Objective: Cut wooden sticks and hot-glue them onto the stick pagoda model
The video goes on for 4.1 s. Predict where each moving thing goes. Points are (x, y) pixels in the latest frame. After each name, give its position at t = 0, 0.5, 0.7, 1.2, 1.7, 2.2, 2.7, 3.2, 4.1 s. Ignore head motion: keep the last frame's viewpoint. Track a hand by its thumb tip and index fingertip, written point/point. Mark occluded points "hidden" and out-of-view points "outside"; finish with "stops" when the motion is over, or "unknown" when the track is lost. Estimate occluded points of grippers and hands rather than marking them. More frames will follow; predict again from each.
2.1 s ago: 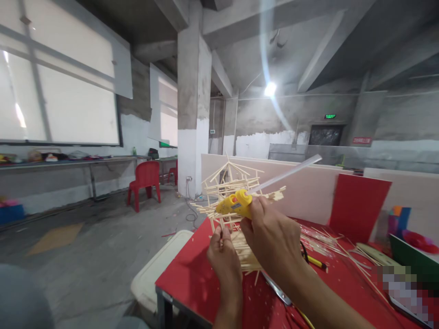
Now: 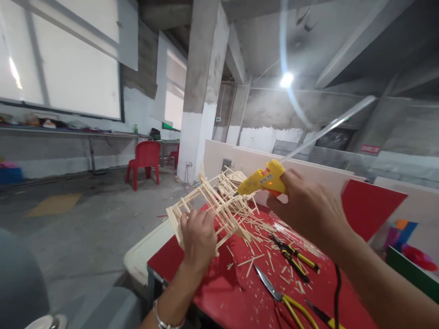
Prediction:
yellow hot glue gun: (266, 180) (256, 185) (257, 190) (258, 197) stops
wooden stick pagoda frame: (214, 210) (220, 216) (220, 219) (229, 217) (232, 221) stops
left hand: (207, 221)/(215, 216) (209, 224)/(217, 222) (209, 228)/(221, 227) (218, 227)/(224, 225) (217, 229)/(226, 228) (215, 230)/(225, 227) stops
right hand: (272, 194)/(278, 186) (275, 193)/(271, 184) (279, 200)/(271, 191) (279, 205)/(272, 199) (280, 206)/(272, 201) (279, 205)/(271, 202) (278, 205)/(272, 202) (277, 205)/(272, 202) (275, 204)/(270, 199)

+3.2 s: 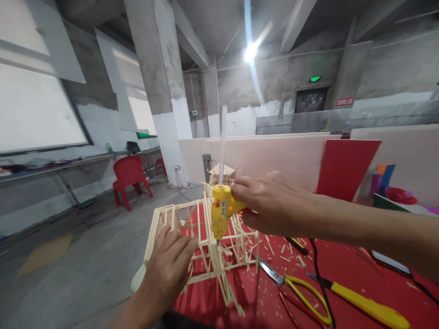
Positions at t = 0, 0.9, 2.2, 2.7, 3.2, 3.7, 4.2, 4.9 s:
yellow hot glue gun: (223, 207) (222, 203) (294, 245) (277, 256) (274, 256) (285, 265) (282, 277) (370, 271)
wooden stick pagoda frame: (200, 241) (199, 242) (213, 222) stops
left hand: (188, 251)/(201, 244) (186, 251)/(199, 244) (204, 248)/(207, 245) (211, 257)/(206, 254) unknown
right hand: (245, 206)/(241, 203) (243, 205)/(238, 200) (293, 261)/(288, 257) (279, 268)/(275, 273) (279, 265)/(272, 270) (288, 280)/(280, 272) (290, 299)/(280, 289) (385, 284)/(382, 295)

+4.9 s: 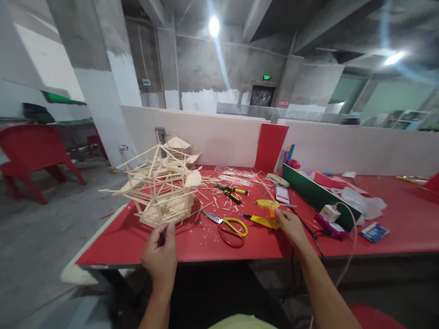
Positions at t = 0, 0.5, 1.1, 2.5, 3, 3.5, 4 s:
yellow hot glue gun: (269, 206) (240, 197) stops
left hand: (171, 224)/(169, 224) (161, 227)/(160, 227) (144, 223)/(142, 222) (147, 212)/(149, 209) stops
right hand: (273, 208)/(273, 217) (243, 201)/(247, 199) (200, 214)/(198, 212) (162, 214)/(157, 209) (170, 221)/(165, 217) (174, 237)/(169, 239) (180, 233)/(175, 232)

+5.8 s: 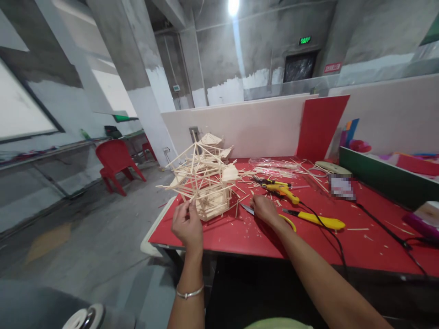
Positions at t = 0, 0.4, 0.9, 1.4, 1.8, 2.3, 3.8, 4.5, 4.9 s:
short wooden stick: hidden (204, 198) (193, 198) (193, 197) (193, 197) (193, 197) (216, 216) (225, 216) hidden
left hand: (193, 201)/(193, 199) (193, 201)/(193, 198) (192, 203)/(192, 199) (193, 201)/(193, 197) (193, 201)/(194, 198) (192, 201)/(193, 197) (218, 217)/(219, 217) (215, 216)/(217, 220) (204, 219)/(204, 220)
right hand: (248, 205)/(251, 199) (208, 202)/(204, 199) (199, 199)/(194, 199) (197, 196)/(194, 194) (198, 196)/(196, 198) (199, 195)/(195, 196) (218, 212)/(218, 220) (226, 214)/(229, 225) (230, 216)/(232, 220)

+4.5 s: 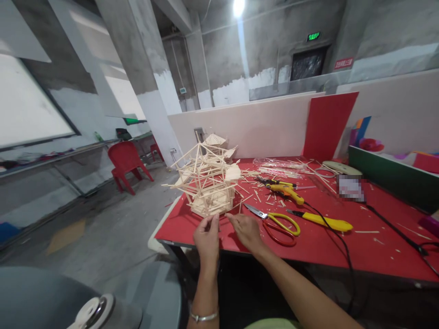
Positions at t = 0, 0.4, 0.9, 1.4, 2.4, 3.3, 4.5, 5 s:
yellow hot glue gun: (286, 190) (286, 190) (286, 190) (298, 185) (283, 199) stops
short wooden stick: (228, 216) hidden hidden hidden hidden hidden (200, 197) (197, 195)
left hand: (217, 215)/(219, 219) (207, 217)/(207, 219) (208, 215)/(208, 215) (201, 214)/(198, 212) (192, 201)/(191, 197) stops
right hand: (228, 213)/(231, 224) (232, 215)/(234, 220) (291, 191)/(296, 190) (289, 194)/(295, 194) (254, 201)/(251, 197) (214, 221)/(218, 220) (206, 198)/(206, 199) (200, 196)/(201, 195)

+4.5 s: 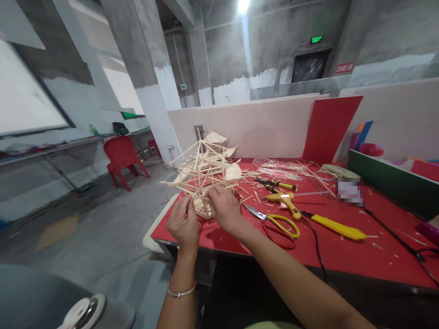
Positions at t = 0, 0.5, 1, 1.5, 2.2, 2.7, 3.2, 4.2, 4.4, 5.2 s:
left hand: (192, 199)/(194, 195) (193, 200)/(193, 195) (191, 200)/(190, 194) (191, 199)/(189, 194) (190, 201)/(189, 194) (182, 206)/(187, 194) (181, 206)/(186, 194) (174, 205)/(188, 194) (172, 209)/(186, 197) (189, 209)/(189, 198)
right hand: (206, 197)/(205, 198) (200, 195)/(201, 194) (199, 196)/(199, 194) (199, 194)/(199, 193) (200, 196)/(200, 196) (200, 196)/(200, 196) (200, 196)/(200, 196) (202, 196)/(199, 195) (204, 198)/(200, 196) (282, 196)/(282, 196)

